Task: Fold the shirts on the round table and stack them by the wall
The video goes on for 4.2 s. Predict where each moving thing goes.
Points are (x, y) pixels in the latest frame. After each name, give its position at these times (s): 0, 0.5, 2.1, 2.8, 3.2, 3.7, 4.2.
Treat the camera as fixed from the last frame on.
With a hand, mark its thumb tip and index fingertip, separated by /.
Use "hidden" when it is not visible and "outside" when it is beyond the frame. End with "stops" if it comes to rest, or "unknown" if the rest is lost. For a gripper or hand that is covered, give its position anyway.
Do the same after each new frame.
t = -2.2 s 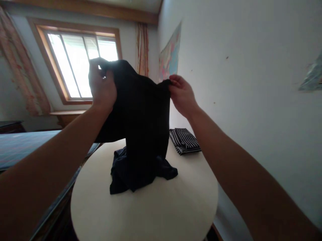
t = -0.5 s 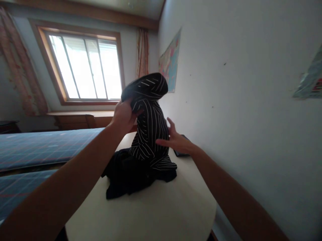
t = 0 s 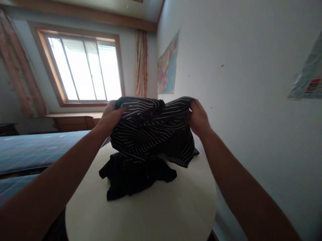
black shirt with white stripes: (153, 129) (152, 129) (127, 167) stops
gray polo shirt with white collar trim: (195, 151) (195, 151) (178, 144) (161, 136) (172, 146) (158, 128) (140, 154)
right hand: (189, 99)/(182, 101) (168, 99)/(164, 95) (190, 90)/(186, 88) (159, 150)/(159, 149) (202, 104)/(193, 105) (162, 84)/(158, 80) unknown

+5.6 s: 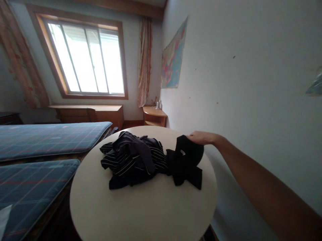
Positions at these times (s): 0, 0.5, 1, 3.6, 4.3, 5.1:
black polo shirt with striped cuffs: (185, 161) (189, 165) (185, 117) (133, 145) (106, 133) (106, 131)
black shirt with white stripes: (123, 161) (123, 161) (123, 161) (114, 158) (99, 144) (110, 136)
gray polo shirt with white collar trim: (137, 147) (137, 147) (137, 147) (148, 171) (133, 133) (132, 131)
right hand: (185, 141)/(190, 144) (189, 156)/(189, 156) (183, 88)/(182, 85) unknown

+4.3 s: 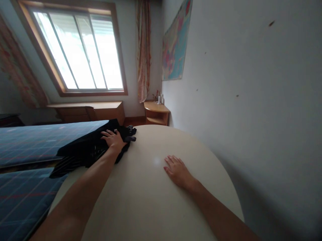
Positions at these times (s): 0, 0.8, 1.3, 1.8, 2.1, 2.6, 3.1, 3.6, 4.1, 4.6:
black polo shirt with striped cuffs: (93, 141) (93, 138) (93, 138) (93, 138) (93, 138) (90, 138) (91, 140) (103, 137) (150, 161) (159, 197)
black shirt with white stripes: (75, 163) (52, 184) stops
gray polo shirt with white collar trim: (129, 137) (115, 140) (100, 143) stops
left hand: (126, 142)/(115, 130) (141, 142)/(137, 131) (153, 169)/(154, 160) unknown

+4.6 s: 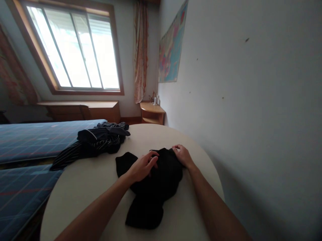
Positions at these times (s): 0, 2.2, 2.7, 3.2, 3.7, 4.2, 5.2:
black polo shirt with striped cuffs: (153, 184) (146, 172) (145, 162) (149, 163) (141, 161) (143, 162) (144, 161)
left hand: (157, 158)/(159, 157) (140, 154)/(136, 143) (128, 144)/(129, 143) (145, 173)/(148, 167) (121, 144)/(123, 140) (133, 160)/(136, 152) (124, 150)/(124, 139)
right hand: (173, 146)/(173, 149) (173, 149)/(174, 139) (179, 144)/(181, 140) (174, 156)/(175, 144) (185, 147)/(183, 141) (174, 157)/(171, 152) (170, 161)/(167, 159)

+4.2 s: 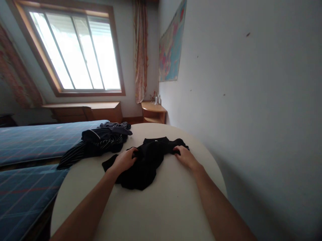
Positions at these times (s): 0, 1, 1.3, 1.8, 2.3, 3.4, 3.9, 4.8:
black polo shirt with striped cuffs: (146, 161) (146, 159) (146, 159) (152, 156) (151, 156) (155, 153) stops
left hand: (136, 158)/(138, 151) (127, 148)/(127, 138) (124, 147)/(124, 134) (129, 149)/(132, 150) (134, 154)/(134, 148) (144, 160)/(147, 158) (144, 156)/(147, 156) (130, 158)/(128, 146)
right hand: (176, 155)/(173, 150) (173, 159)/(169, 157) (170, 158)/(169, 157) (183, 144)/(181, 143) (165, 155)/(161, 154) (184, 141)/(182, 140) (183, 142)/(181, 140) (191, 147)/(189, 141)

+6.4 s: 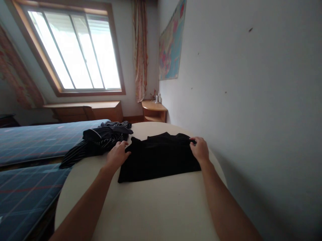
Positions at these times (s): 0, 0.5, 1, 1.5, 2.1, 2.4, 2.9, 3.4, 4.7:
black polo shirt with striped cuffs: (158, 157) (162, 155) (164, 174) (162, 175) (162, 175) (162, 175) (163, 177) (161, 181) (159, 155)
left hand: (130, 152)/(129, 145) (154, 175)/(155, 176) (161, 173)/(162, 172) (140, 153)/(140, 148) (140, 152)/(138, 143) (139, 152)/(143, 152) (146, 162)/(155, 154) (151, 168)/(156, 169) (164, 174)/(164, 159)
right hand: (192, 143)/(189, 139) (176, 148)/(174, 146) (170, 153)/(168, 141) (174, 152)/(170, 151) (174, 152)/(170, 149) (175, 153)/(174, 152) (179, 148)/(175, 148) (160, 153)/(161, 156) (148, 131)/(155, 129)

